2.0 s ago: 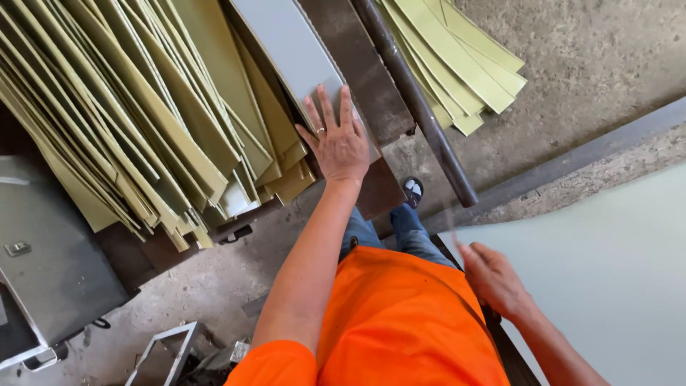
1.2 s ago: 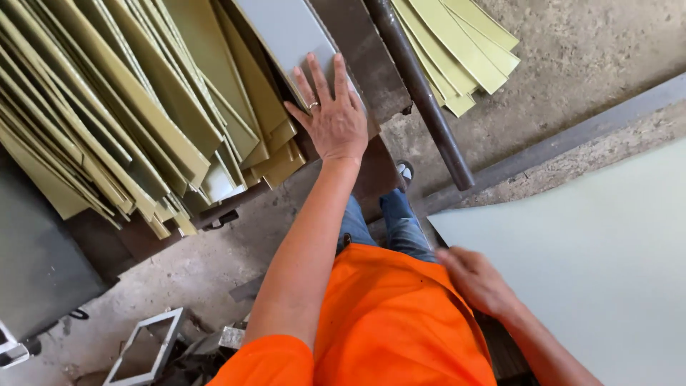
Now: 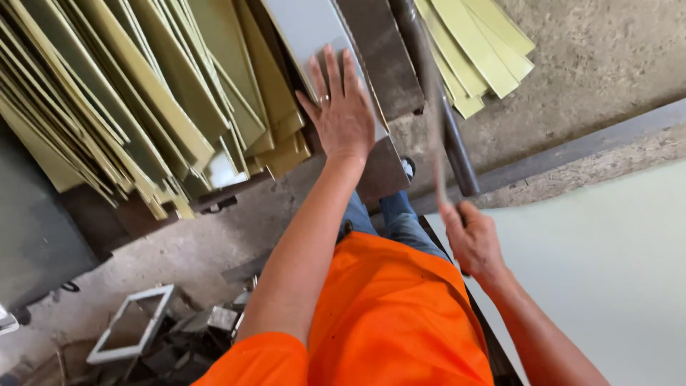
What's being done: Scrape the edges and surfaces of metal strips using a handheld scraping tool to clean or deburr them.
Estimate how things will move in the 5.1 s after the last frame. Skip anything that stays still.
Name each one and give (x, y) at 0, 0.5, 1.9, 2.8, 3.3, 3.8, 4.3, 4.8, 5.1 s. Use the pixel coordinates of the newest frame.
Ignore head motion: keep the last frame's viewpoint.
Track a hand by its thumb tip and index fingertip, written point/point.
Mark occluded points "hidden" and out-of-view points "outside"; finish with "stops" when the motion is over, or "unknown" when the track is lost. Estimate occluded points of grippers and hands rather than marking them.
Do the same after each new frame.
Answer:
long curved grey metal strip: (313, 28) (314, 26) (278, 3) (266, 23) (274, 26) (271, 34) (281, 48) (286, 52) (277, 50)
flat metal scraping tool with black handle: (436, 145) (394, 142) (370, 156) (383, 177) (447, 122) (449, 154) (428, 190) (384, 200) (413, 157)
left hand: (357, 85)/(345, 48) (359, 93)/(350, 54) (364, 159)/(326, 61) (360, 180)/(320, 83) (362, 178)/(323, 80) (352, 159)/(313, 57) (359, 189)/(321, 94) (357, 188)/(328, 97) (350, 174)/(316, 76)
right hand: (441, 209)/(451, 228) (427, 187)/(432, 211) (397, 199)/(391, 212) (398, 229)/(392, 239) (429, 186)/(411, 197) (444, 221)/(431, 230) (420, 228)/(410, 240) (383, 227)/(384, 233) (380, 223)/(415, 235)

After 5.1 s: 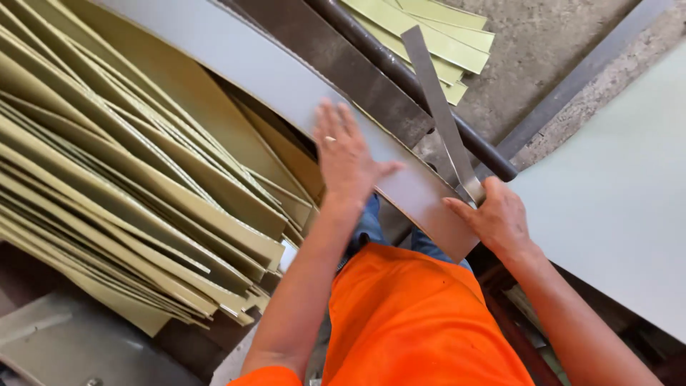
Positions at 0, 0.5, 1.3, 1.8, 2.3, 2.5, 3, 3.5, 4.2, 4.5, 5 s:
long curved grey metal strip: (294, 94) (323, 135) (319, 137) (330, 138) (364, 142) (366, 138) (366, 139) (373, 146) (377, 191) (375, 187) (377, 196)
flat metal scraping tool with black handle: (448, 129) (486, 181) (509, 163) (426, 193) (442, 191) (505, 151) (416, 155) (452, 132) (489, 225) (491, 223) (442, 210)
left hand: (401, 170)/(335, 100) (407, 205)/(344, 138) (413, 214)/(351, 149) (422, 215)/(362, 148) (384, 168)/(323, 90) (386, 168)/(323, 90) (387, 170)/(323, 93) (389, 173)/(325, 95) (397, 209)/(335, 135) (397, 214)/(339, 140) (400, 214)/(341, 140)
right hand: (446, 201)/(483, 198) (478, 249)/(501, 250) (497, 228)/(499, 253) (456, 243)/(479, 253) (457, 222)/(476, 235) (512, 176)/(517, 205) (447, 204)/(469, 224) (444, 208)/(484, 207) (479, 279)/(496, 288) (483, 276)/(502, 284) (471, 266)/(483, 286)

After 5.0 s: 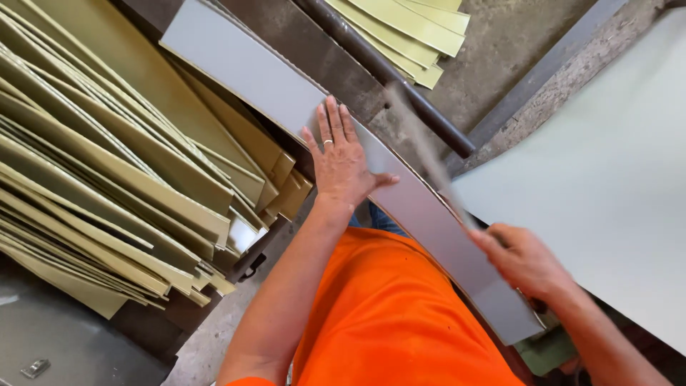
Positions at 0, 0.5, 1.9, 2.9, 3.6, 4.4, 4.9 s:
long curved grey metal strip: (375, 161) (378, 159) (395, 172) (397, 172) (407, 191) (409, 184) (410, 182)
flat metal scraping tool with black handle: (442, 177) (486, 189) (478, 176) (412, 119) (513, 97) (422, 153) (470, 35)
left hand: (399, 180)/(338, 102) (401, 182)/(340, 103) (380, 158)/(312, 90) (379, 156)/(313, 87) (373, 148)/(305, 72) (374, 144)/(307, 70) (367, 134)/(288, 62)
right hand: (472, 233)/(484, 254) (485, 211)/(488, 240) (496, 195)/(505, 216) (435, 182)/(469, 185) (513, 174)/(519, 210) (442, 189)/(465, 201) (485, 112)/(486, 143)

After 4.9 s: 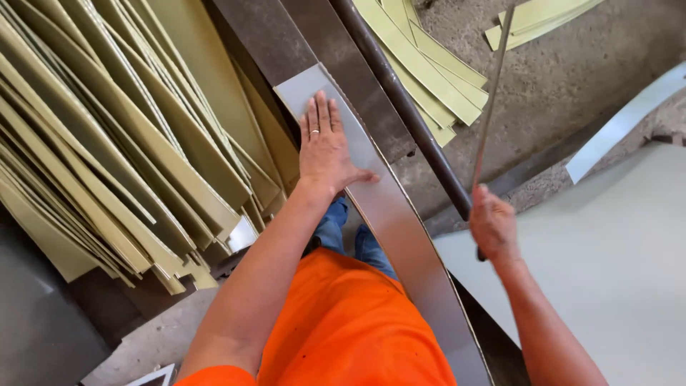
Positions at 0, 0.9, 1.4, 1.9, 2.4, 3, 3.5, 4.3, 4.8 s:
long curved grey metal strip: (405, 236) (398, 233) (400, 233) (395, 226) (398, 224) (356, 139) (288, 66) (306, 123) (306, 123)
flat metal scraping tool with black handle: (486, 123) (417, 163) (439, 95) (430, 114) (449, 191) outside (401, 181) (428, 217) (399, 192)
left hand: (378, 181)/(327, 96) (377, 183)/(328, 98) (367, 172)/(323, 92) (367, 173)/(320, 88) (368, 173)/(319, 88) (371, 199)/(383, 189) (321, 137)/(286, 125) (366, 212)/(313, 154) (367, 212)/(310, 153)
right hand: (482, 191)/(475, 217) (446, 193)/(442, 198) (459, 158)/(458, 186) (450, 139)/(448, 164) (434, 249)/(455, 251) (371, 93)/(405, 105) (419, 253)/(426, 254) (436, 284)/(442, 293) (423, 268)/(440, 277)

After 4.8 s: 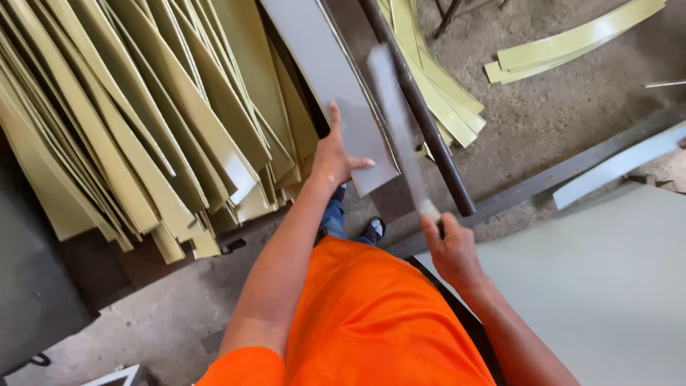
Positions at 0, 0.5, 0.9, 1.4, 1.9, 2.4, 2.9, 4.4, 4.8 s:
long curved grey metal strip: (326, 71) (321, 71) (322, 68) (326, 68) (327, 64) (324, 61) (324, 62) (314, 37) (346, 82)
flat metal scraping tool with black handle: (405, 145) (453, 127) (426, 180) (415, 170) (495, 93) (421, 99) (404, 136) (381, 89) (459, 153)
left hand: (371, 169)/(324, 104) (368, 164)/(322, 100) (369, 164)/(322, 99) (369, 166)/(323, 101) (370, 175)/(328, 108) (371, 174)/(329, 106) (376, 181)/(335, 114) (355, 128)/(318, 41) (392, 183)/(357, 100)
right hand: (425, 220)/(440, 232) (438, 233)/(451, 247) (432, 247)/(447, 257) (426, 239)/(442, 253) (443, 190)/(448, 203) (411, 185)/(430, 196) (420, 197)/(435, 213) (399, 147)/(417, 158) (430, 219)/(451, 232)

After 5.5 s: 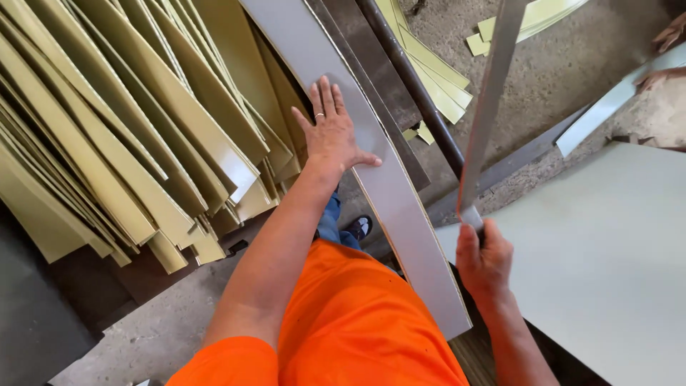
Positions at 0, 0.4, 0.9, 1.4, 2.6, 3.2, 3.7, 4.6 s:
long curved grey metal strip: (375, 145) (363, 136) (362, 130) (365, 123) (352, 111) (341, 105) (340, 100) (353, 120)
flat metal scraping tool with black handle: (485, 118) (467, 113) (400, 153) (388, 104) (347, 18) outside outside (371, 31)
left hand: (380, 169)/(331, 84) (377, 164)/(327, 82) (376, 164)/(329, 82) (373, 164)/(329, 82) (331, 80)/(278, 1) (323, 70)/outside (322, 71)/outside (328, 82)/(270, 3)
right hand: (464, 225)/(469, 240) (448, 211)/(459, 220) (427, 209)/(444, 219) (413, 164)/(430, 176) (383, 92)/(405, 108) (346, 31)/(372, 52) (320, 6)/(346, 22) (404, 108)/(424, 121)

